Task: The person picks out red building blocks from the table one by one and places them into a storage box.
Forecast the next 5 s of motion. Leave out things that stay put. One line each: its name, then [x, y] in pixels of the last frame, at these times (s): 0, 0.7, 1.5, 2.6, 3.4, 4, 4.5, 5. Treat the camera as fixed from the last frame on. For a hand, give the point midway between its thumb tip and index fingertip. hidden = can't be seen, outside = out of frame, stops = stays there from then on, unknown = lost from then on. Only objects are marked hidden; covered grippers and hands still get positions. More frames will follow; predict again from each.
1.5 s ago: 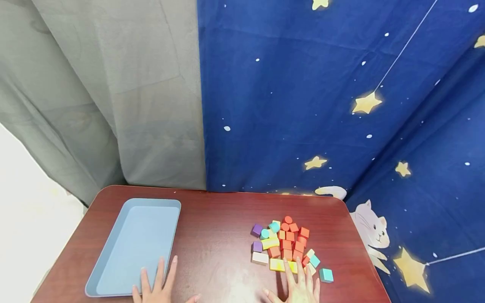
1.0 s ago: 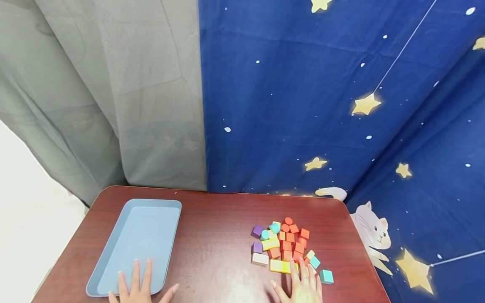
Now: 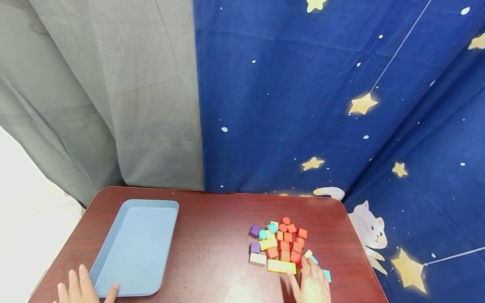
flat red square block: [301, 263] [301, 263] [301, 263] [302, 265] [301, 266] [302, 268] [307, 266] [270, 263]
light blue storage tray: [136, 247] [136, 247] [136, 247] [138, 247] [138, 245] [144, 247] stops
left hand: [95, 275] [101, 260] [104, 256] [103, 255] [100, 250] [112, 245] stops
right hand: [292, 267] [296, 265] [296, 265] [295, 265] [294, 266] [295, 266] [297, 262] [261, 261]

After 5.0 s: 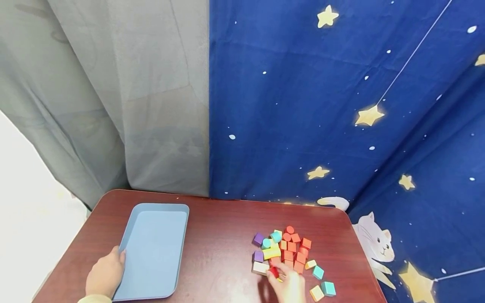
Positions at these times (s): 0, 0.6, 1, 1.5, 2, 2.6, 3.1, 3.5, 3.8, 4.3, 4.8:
flat red square block: [274, 272] [226, 279] [202, 279] [183, 278] [171, 271] [164, 265] hidden hidden hidden hidden hidden
right hand: [264, 269] [217, 279] [192, 281] [172, 276] [159, 271] [157, 265] [154, 258] stops

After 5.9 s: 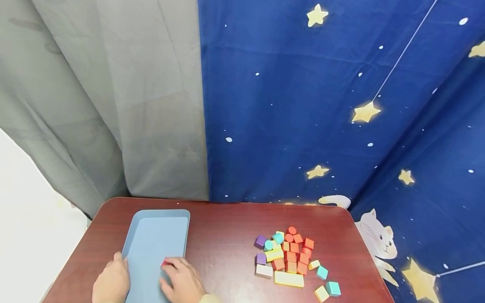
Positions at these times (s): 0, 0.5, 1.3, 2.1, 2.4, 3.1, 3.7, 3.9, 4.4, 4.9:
right hand: [156, 274] [190, 281] [263, 283] [296, 273] [295, 271] [296, 268] [294, 268] [294, 268] [295, 269] [295, 265]

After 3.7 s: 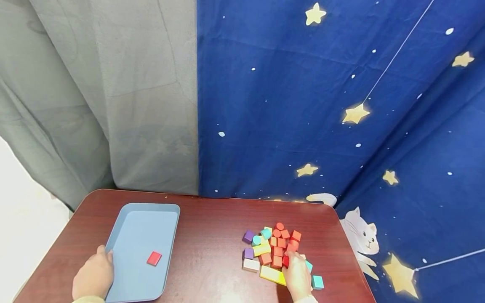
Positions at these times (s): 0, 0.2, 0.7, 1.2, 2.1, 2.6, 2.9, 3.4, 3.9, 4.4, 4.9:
red cube block: [286, 261] [286, 260] [286, 261] [289, 259] [258, 254] [240, 255] [230, 256] [213, 260] [192, 265] [164, 277] [148, 285]
right hand: [281, 263] [281, 263] [281, 264] [282, 260] [252, 255] [234, 258] [224, 259] [208, 263] [186, 268] [156, 279] [142, 290]

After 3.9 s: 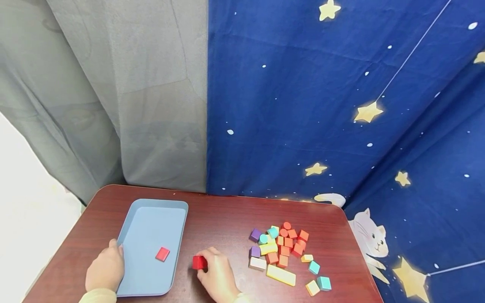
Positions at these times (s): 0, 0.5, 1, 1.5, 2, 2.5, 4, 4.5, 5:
flat red square block: [162, 254] [162, 254] [162, 254] [162, 254] [162, 254] [163, 253] [165, 241] stops
red cube block: [199, 263] [171, 273] [157, 281] [155, 281] hidden hidden hidden [154, 259] [158, 257]
right hand: [193, 265] [164, 275] [151, 285] [152, 286] [152, 281] [146, 276] [153, 259] [148, 261] [145, 272]

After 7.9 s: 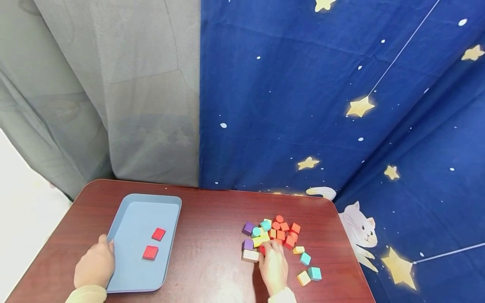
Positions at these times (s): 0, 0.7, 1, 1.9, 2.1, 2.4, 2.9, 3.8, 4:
small red block: [262, 250] [261, 249] [262, 249] [213, 251] [201, 251] [183, 251] [161, 262] [158, 257] [158, 256]
right hand: [257, 251] [256, 251] [254, 248] [205, 252] [193, 251] [174, 251] [153, 262] [152, 258] [152, 255]

